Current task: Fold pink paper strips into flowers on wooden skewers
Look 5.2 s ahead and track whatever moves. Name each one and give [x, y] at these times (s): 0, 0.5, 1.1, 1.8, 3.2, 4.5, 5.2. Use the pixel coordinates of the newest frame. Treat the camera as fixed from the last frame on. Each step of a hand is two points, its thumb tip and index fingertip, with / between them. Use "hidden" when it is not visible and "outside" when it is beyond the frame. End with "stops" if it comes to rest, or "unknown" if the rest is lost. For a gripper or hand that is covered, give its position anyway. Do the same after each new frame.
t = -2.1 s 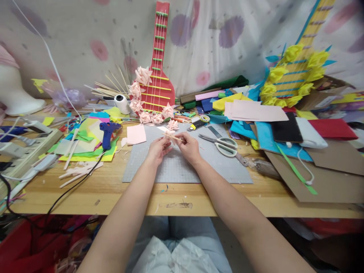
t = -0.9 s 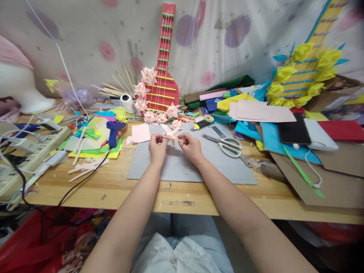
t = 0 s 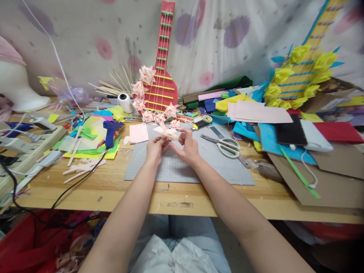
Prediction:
pink paper flower with long petals: [169, 133] [167, 139] [169, 140] [169, 140] stops
wooden skewer: [175, 139] hidden hidden hidden [162, 137] [165, 138] [166, 138]
left hand: [168, 137]/[165, 138] [165, 139]/[163, 138] [168, 142]/[168, 134] [167, 139]/[167, 134] [164, 137]/[159, 143] [163, 140]/[163, 139] [163, 141]/[162, 142]
right hand: [172, 144]/[178, 130] [172, 145]/[171, 140] [174, 142]/[176, 149] [173, 145]/[173, 149] [170, 145]/[174, 150] [171, 143]/[173, 146] [173, 142]/[173, 147]

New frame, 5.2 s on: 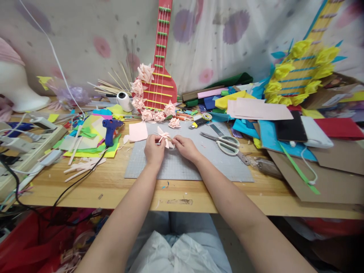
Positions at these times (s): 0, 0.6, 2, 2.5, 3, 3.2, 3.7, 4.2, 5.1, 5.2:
wooden skewer: [165, 136] [163, 136] [166, 138] [165, 138] [164, 139] [164, 139] [166, 140] [167, 140] [177, 133] [174, 134]
right hand: [173, 140]/[172, 145] [173, 139]/[172, 146] [171, 141]/[173, 144] [169, 142]/[169, 143] [168, 144]/[166, 141] [168, 144]/[168, 141] [166, 144]/[167, 141] [168, 143]/[170, 142] [176, 138]/[179, 137] [173, 140]/[176, 140]

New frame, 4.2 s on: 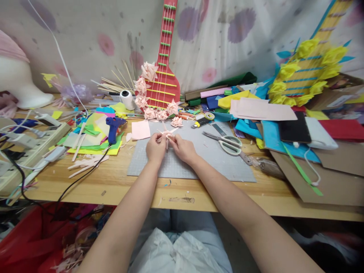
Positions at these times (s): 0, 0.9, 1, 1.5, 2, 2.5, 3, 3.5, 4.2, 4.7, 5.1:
pink paper flower with long petals: [167, 136] [166, 135] [169, 136] [174, 133] [170, 135] [174, 133] stops
wooden skewer: [169, 139] [179, 131] [177, 132] [179, 135] [167, 135] [172, 133] stops
left hand: [164, 135]/[164, 137] [161, 136]/[162, 135] [164, 137]/[165, 137] [171, 141]/[168, 132] [167, 139]/[165, 132] [171, 143]/[172, 132] [172, 141]/[173, 134] [169, 141]/[172, 134] [170, 139]/[172, 136] [170, 140]/[172, 137] [169, 141]/[171, 132]
right hand: [170, 141]/[172, 140] [179, 137]/[181, 136] [175, 139]/[178, 139] [177, 136]/[181, 142] [173, 143]/[170, 137] [176, 140]/[171, 133] [175, 140]/[169, 135] [176, 141]/[171, 134] stops

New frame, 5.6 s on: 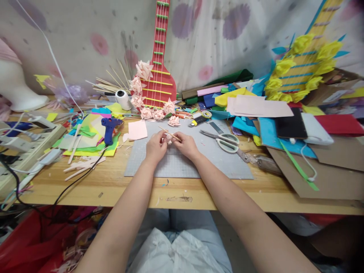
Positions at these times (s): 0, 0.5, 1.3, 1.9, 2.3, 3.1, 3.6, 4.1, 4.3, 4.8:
pink paper flower with long petals: [169, 138] [168, 139] [168, 136] [170, 135] [173, 131] [169, 130] [168, 130] [166, 128] [166, 130] [165, 131]
wooden skewer: [169, 133] [171, 134] [175, 134] [176, 133] [179, 133] [176, 134] [175, 135] [176, 136] [169, 136] [154, 145]
left hand: [166, 139]/[168, 132] [163, 140]/[165, 131] [161, 138]/[160, 129] [165, 141]/[166, 139] [165, 140]/[165, 138] [167, 134]/[166, 135] [169, 135]/[168, 134] [162, 132]/[160, 133] stops
right hand: [173, 140]/[171, 139] [172, 141]/[170, 144] [173, 139]/[173, 140] [174, 138]/[173, 138] [178, 135]/[177, 136] [176, 135]/[173, 132] [173, 137]/[171, 131] [170, 137]/[174, 127] [167, 138]/[172, 134] [164, 145]/[158, 139]

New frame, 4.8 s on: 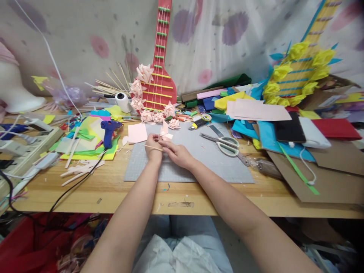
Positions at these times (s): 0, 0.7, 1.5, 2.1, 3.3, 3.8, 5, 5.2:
pink paper flower with long petals: [165, 134] [166, 136] [166, 138] [165, 136] [165, 136] [171, 135] [177, 141] [177, 140]
wooden skewer: [155, 148] hidden hidden hidden hidden hidden [177, 157] [173, 156]
left hand: [161, 136]/[159, 138] [161, 137]/[160, 134] [163, 137]/[163, 136] [162, 137]/[161, 137] [163, 138]/[161, 137] [170, 138]/[166, 135] [173, 139]/[167, 130] [174, 138]/[169, 129]
right hand: [164, 149]/[159, 143] [171, 142]/[170, 144] [171, 144]/[171, 149] [170, 144]/[171, 144] [171, 143]/[172, 146] [170, 142]/[175, 127] [172, 135]/[171, 135] [172, 132]/[172, 133]

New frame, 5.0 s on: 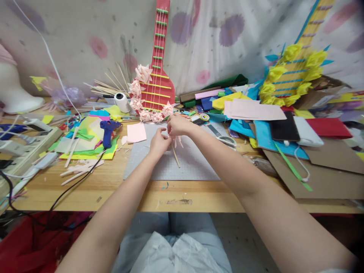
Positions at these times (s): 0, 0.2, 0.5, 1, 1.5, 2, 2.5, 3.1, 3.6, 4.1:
pink paper flower with long petals: [176, 140] [175, 139] [175, 140] [173, 142] [166, 129] [173, 130] [172, 131] [172, 133] [170, 135] [169, 134]
wooden skewer: [176, 156] [172, 155] [170, 157] [168, 157] [168, 149] [179, 151] hidden hidden hidden hidden
left hand: [171, 138]/[165, 130] [173, 138]/[168, 128] [173, 138]/[169, 132] [171, 141]/[167, 138] [165, 132]/[163, 131] [171, 136]/[166, 136] [170, 135]/[166, 135] [169, 134]/[163, 136] [166, 134]/[160, 136] [166, 135]/[161, 136]
right hand: [171, 135]/[170, 134] [170, 132]/[171, 133] [170, 132]/[170, 133] [170, 136]/[169, 134] [181, 123]/[181, 124] [174, 133]/[177, 128] [172, 136]/[175, 128] [169, 140]/[176, 129] [169, 143]/[176, 137] [171, 142]/[178, 136]

